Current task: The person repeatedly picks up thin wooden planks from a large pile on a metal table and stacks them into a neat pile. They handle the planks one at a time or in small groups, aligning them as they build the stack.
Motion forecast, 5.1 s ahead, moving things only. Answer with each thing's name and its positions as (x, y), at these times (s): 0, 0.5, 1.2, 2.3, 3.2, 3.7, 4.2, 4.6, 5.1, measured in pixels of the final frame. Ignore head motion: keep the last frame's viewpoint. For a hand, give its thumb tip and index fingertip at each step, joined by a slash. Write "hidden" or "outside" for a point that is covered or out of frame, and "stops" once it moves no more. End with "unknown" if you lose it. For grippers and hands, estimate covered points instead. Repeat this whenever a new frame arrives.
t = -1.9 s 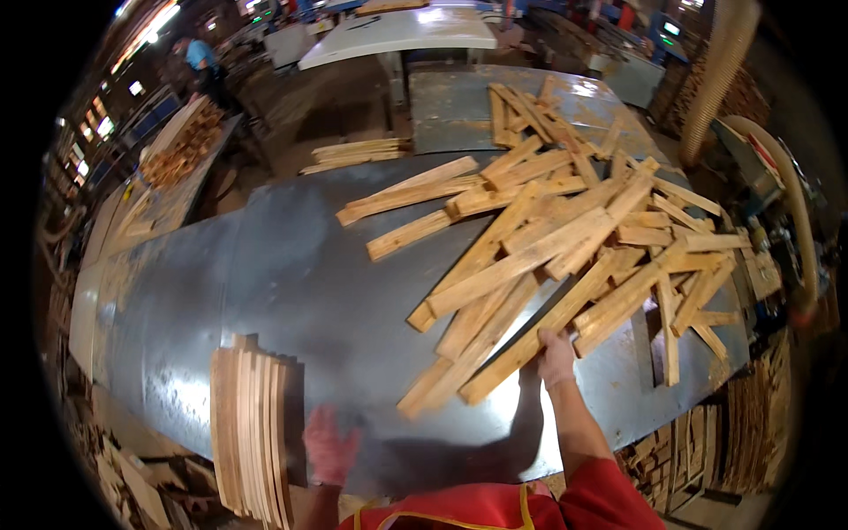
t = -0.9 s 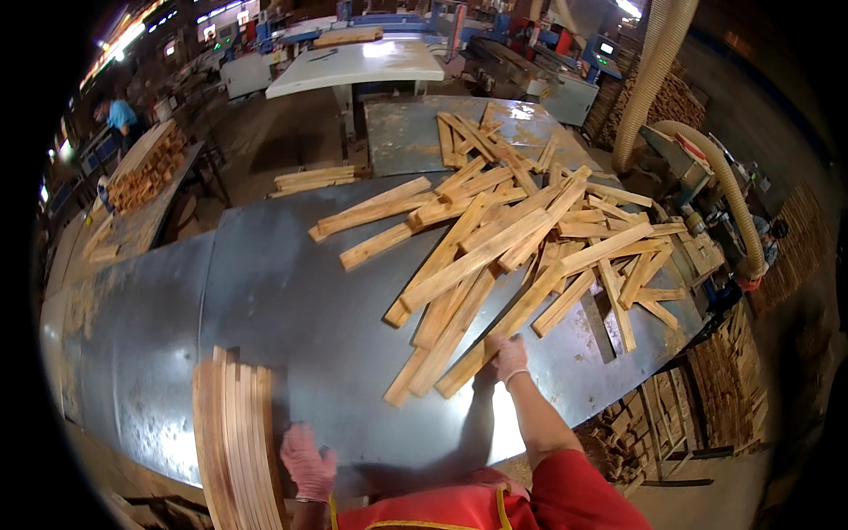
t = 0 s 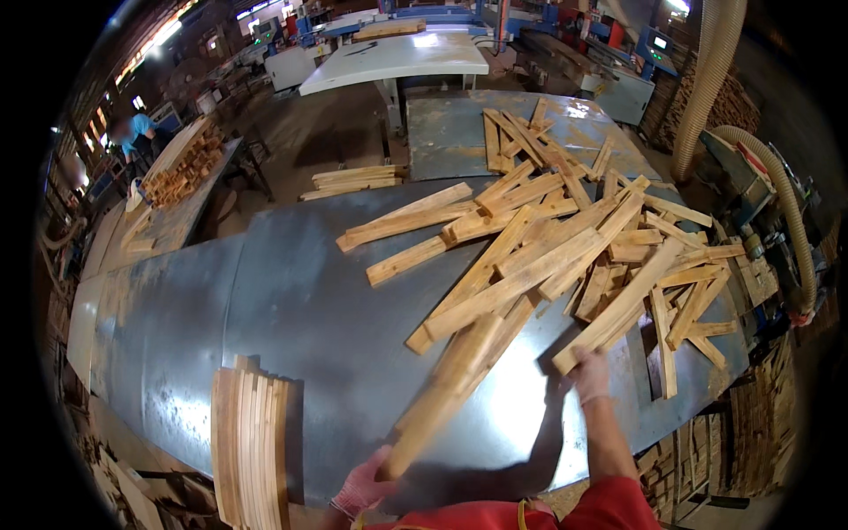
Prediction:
golden wooden plank: (441, 395) (406, 393) (285, 444) hidden hidden hidden hidden hidden hidden
pale wooden plank: (620, 305) (410, 415) (301, 438) (290, 458) hidden hidden hidden hidden hidden
knotty wooden plank: hidden (630, 308) (561, 366) (406, 465) (291, 456) hidden hidden hidden hidden
wide pale wooden plank: (514, 284) (514, 284) (514, 284) (514, 284) (382, 425) (303, 426) (303, 452) stops
thin wooden plank: hidden hidden hidden (647, 361) (647, 361) (647, 361) (631, 366) (533, 426) (400, 461)
pair of tan wooden planks: (477, 366) (477, 366) (477, 366) (477, 366) (477, 366) (477, 366) (477, 366) (473, 365) (390, 458)
left hand: (392, 483)/(390, 451) (390, 480)/(372, 444) (302, 481)/(286, 468) (381, 509)/(378, 482) (388, 486)/(385, 474) (302, 490)/(301, 493) (395, 452)/(371, 424) (429, 438)/(417, 405) outside/(388, 515)
right hand: (577, 349)/(583, 340) (391, 500)/(383, 485) (567, 346)/(583, 343) (517, 376)/(528, 354) (381, 462)/(379, 455) (601, 398)/(612, 388) (616, 385)/(639, 362) (514, 445)/(512, 431) (404, 466)/(426, 443)

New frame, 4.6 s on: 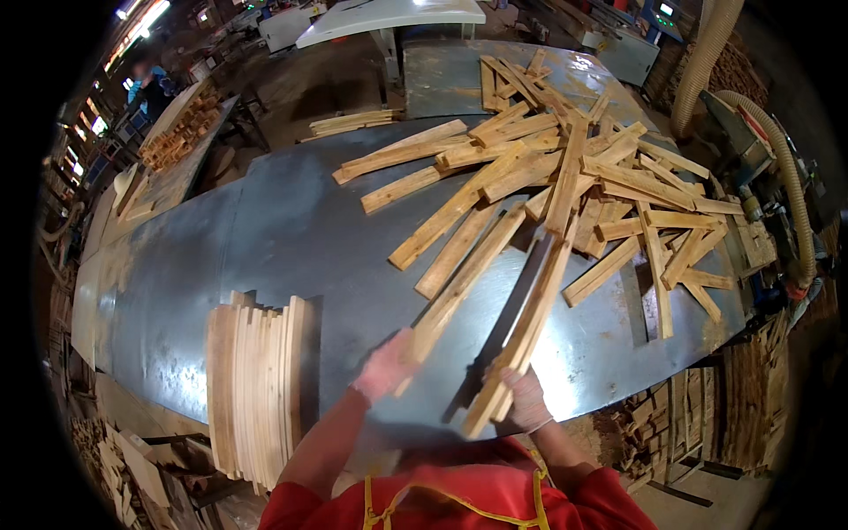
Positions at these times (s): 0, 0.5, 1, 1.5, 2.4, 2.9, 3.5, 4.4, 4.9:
thin wooden plank: (521, 342) (388, 387) (322, 376) (315, 392) hidden hidden hidden hidden hidden
pair of tan wooden planks: (461, 289) (380, 385) (307, 380) (298, 385) hidden hidden hidden hidden hidden
long golden wooden plank: (567, 179) (567, 179) (567, 179) (541, 191) (335, 375) (283, 436) hidden hidden hidden
thin wooden plank: hidden hidden hidden hidden (441, 353) (343, 392) (330, 326) (327, 381) hidden
tan wooden plank: hidden hidden hidden (646, 269) (646, 269) (646, 269) (646, 269) (542, 308) (380, 342)
left hand: (418, 367)/(407, 334) (381, 480)/(379, 454) (330, 449)/(308, 431) (402, 420)/(385, 385) (384, 429)/(371, 406) (318, 496)/(323, 496) (362, 444)/(348, 418) (456, 415)/(447, 381) (385, 419)/(366, 397)
right hand: (503, 369)/(502, 359) (393, 397)/(416, 375) (349, 388)/(353, 366) (559, 256)/(575, 235) (452, 384)/(454, 355) (343, 402)/(351, 382) (340, 408)/(349, 387) (561, 310)/(569, 304) (396, 385)/(399, 363)

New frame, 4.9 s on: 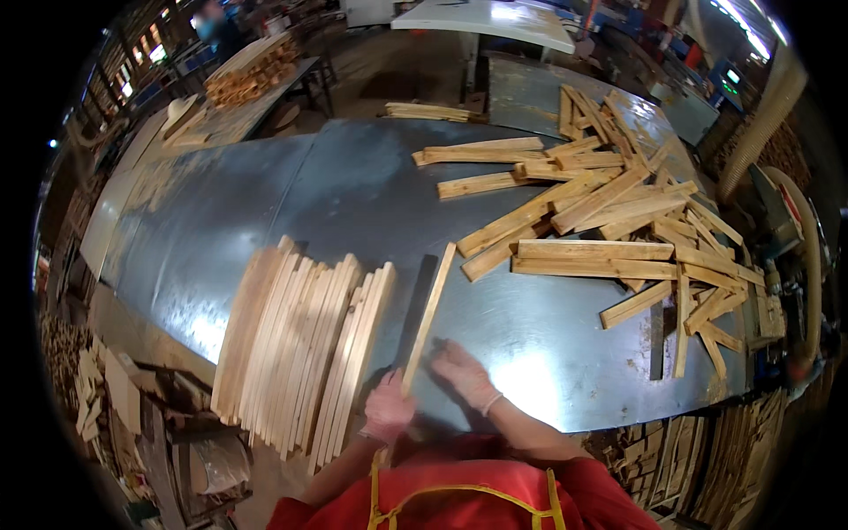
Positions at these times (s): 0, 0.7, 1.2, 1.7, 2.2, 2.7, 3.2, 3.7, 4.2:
tan wooden plank: (428, 321) (359, 339) (362, 343) hidden hidden hidden hidden hidden hidden
tan wooden plank: (595, 249) (490, 268) (500, 277) (367, 349) (367, 337) hidden hidden hidden hidden
knotty golden wooden plank: (595, 269) (595, 269) (595, 297) (483, 333) (380, 334) (366, 357) (366, 357) hidden hidden
bunch of wooden planks: (612, 203) (612, 203) (612, 203) (612, 203) (612, 203) (615, 205) (496, 306) (418, 358) (404, 344)
left hand: (413, 396)/(399, 372) (363, 377)/(342, 342) (450, 340)/(443, 303) (359, 426)/(349, 407) (370, 407)/(354, 382) (354, 409)/(343, 381) (452, 393)/(449, 383) (396, 439)/(388, 425) (403, 410)/(375, 385)
right hand: (436, 364)/(440, 345) (555, 264)/(566, 236) (605, 310)/(608, 281) (476, 327)/(475, 329) (415, 327)/(420, 334) (582, 206)/(579, 209) (481, 395)/(469, 386) (419, 439)/(422, 424) (419, 433)/(404, 415)

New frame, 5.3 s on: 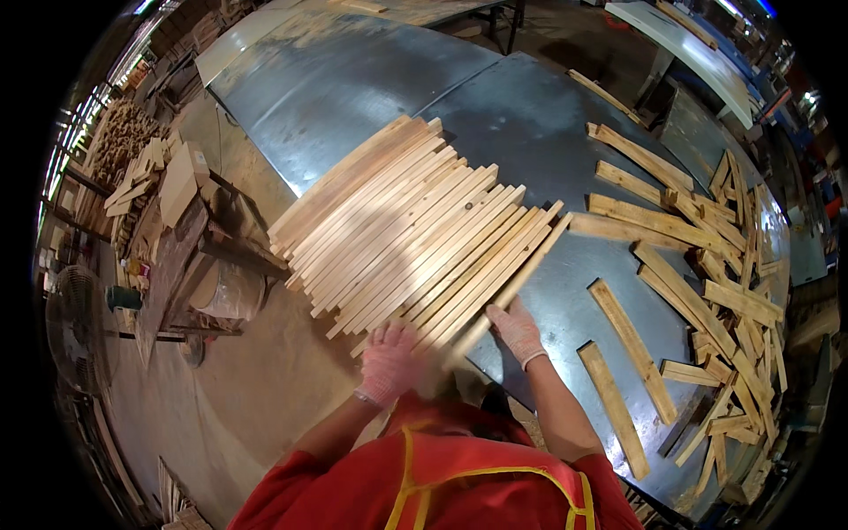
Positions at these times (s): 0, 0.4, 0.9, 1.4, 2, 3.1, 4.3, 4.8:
knotty wooden plank: (613, 408) (617, 405) (508, 318) (482, 288) (481, 295) hidden hidden hidden
pale wooden plank: (511, 289) (479, 299) (479, 299) hidden hidden hidden hidden hidden
golden wooden plank: (633, 350) (633, 350) (633, 350) (633, 350) (602, 312) (496, 276) hidden hidden
brownish wooden plank: hidden (445, 291) (444, 279) (417, 235) (411, 246) stops
long tan wooden plank: hidden (622, 260) (622, 260) (622, 260) (622, 260) (520, 304) (495, 309) hidden
tan wooden plank: hidden hidden hidden hidden hidden (692, 410) (692, 410) (621, 337)
golden wooden plank: hidden hidden hidden hidden hidden hidden (681, 313) (589, 281)
left hand: (423, 354)/(413, 325) (380, 381)/(381, 377) (365, 348)/(378, 336) (363, 344)/(353, 314) (535, 382)/(533, 340) (477, 335)/(480, 302) (538, 399)/(552, 365) (552, 371)/(560, 348)
right hand: (490, 308)/(505, 297) (600, 399)/(624, 379) (517, 284)/(528, 289) (475, 304)/(483, 283) (596, 306)/(603, 301) (466, 382)/(480, 366) (701, 344)/(710, 324) (599, 337)/(617, 320)

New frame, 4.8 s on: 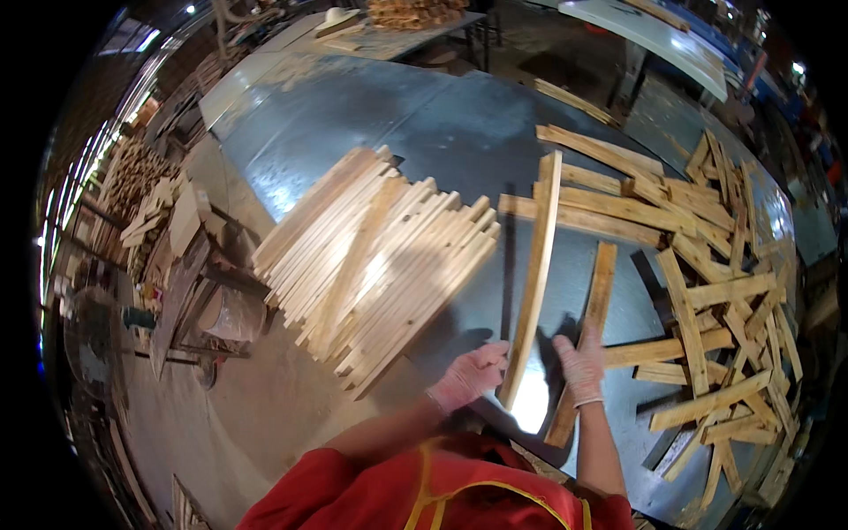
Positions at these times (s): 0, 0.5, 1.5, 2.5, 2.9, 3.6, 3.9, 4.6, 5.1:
tan wooden plank: (583, 338) (510, 325) (507, 299) (459, 297) hidden hidden hidden hidden hidden
golden wooden plank: (534, 278) (507, 256) (507, 256) hidden hidden hidden hidden hidden hidden
brownish wooden plank: hidden hidden hidden (436, 281) (389, 276) stops
thin wooden plank: hidden hidden (696, 322) (466, 306) (459, 318) (459, 318) hidden hidden hidden
long pale wooden plank: hidden hidden (709, 271) (709, 271) (659, 244) (554, 281) (498, 309) (450, 323) hidden
knotty golden wooden plank: hidden hidden hidden (681, 348) (681, 348) (681, 348) (624, 403) (531, 295) (465, 317)
brown wooden plank: hidden hidden hidden hidden hidden (703, 337) (703, 337) (589, 271) (558, 288)
tan wooden plank: hidden hidden hidden (637, 293) (637, 293) (637, 293) (637, 293) (588, 278) (575, 274)
left hand: (499, 372)/(510, 349) (452, 392)/(450, 349) (474, 371)/(473, 330) (413, 368)/(407, 321) (357, 322)/(349, 295) (471, 368)/(470, 332) (448, 373)/(454, 347) (488, 373)/(484, 340) (436, 363)/(442, 337)
right hand: (557, 339)/(581, 321) (500, 331)/(531, 308) (685, 385)/(702, 385) (448, 329)/(463, 321) (650, 288)/(666, 278) (508, 385)/(530, 369) (597, 404)/(607, 386) (586, 290)/(612, 260) (577, 316)/(596, 295)

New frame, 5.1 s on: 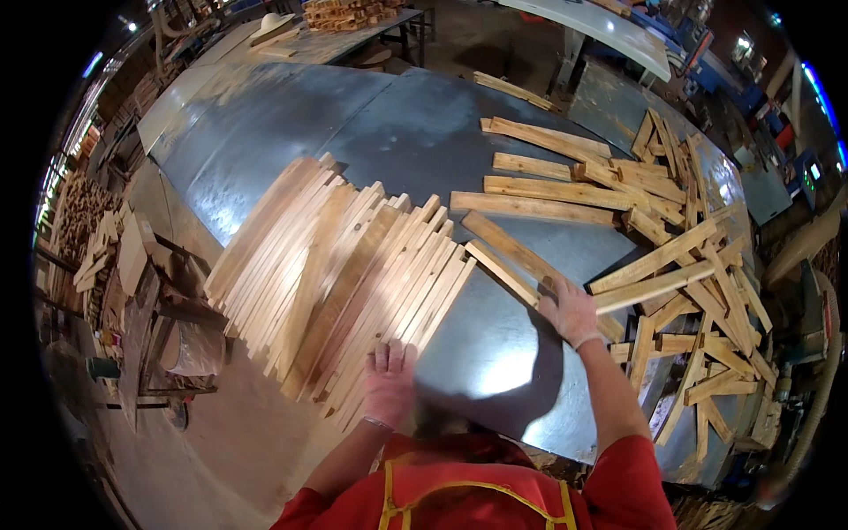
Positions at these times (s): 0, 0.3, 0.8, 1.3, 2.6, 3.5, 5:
brown wooden plank: (517, 281) (534, 272) (378, 291) (351, 323) stops
tan wooden plank: (533, 265) (548, 280) (548, 280) (548, 280) (534, 284) (503, 299) (465, 323)
yellowish wooden plank: (656, 258) (656, 258) (636, 300) (569, 337) (495, 341) (495, 341) hidden
wide golden wooden plank: hidden hidden hidden hidden (688, 282) (624, 302) (495, 326)
left hand: (407, 374)/(408, 347) (415, 386)/(407, 346) (354, 350)/(345, 319) (481, 400)/(478, 355) (431, 399)/(435, 365) (503, 410)/(508, 394) (450, 426)/(450, 378)
right hand: (539, 305)/(555, 281) (551, 326)/(560, 310) (600, 305)/(622, 300) (550, 367)/(574, 346) (578, 357)/(591, 338) (621, 296)/(616, 288) (524, 351)/(527, 323)

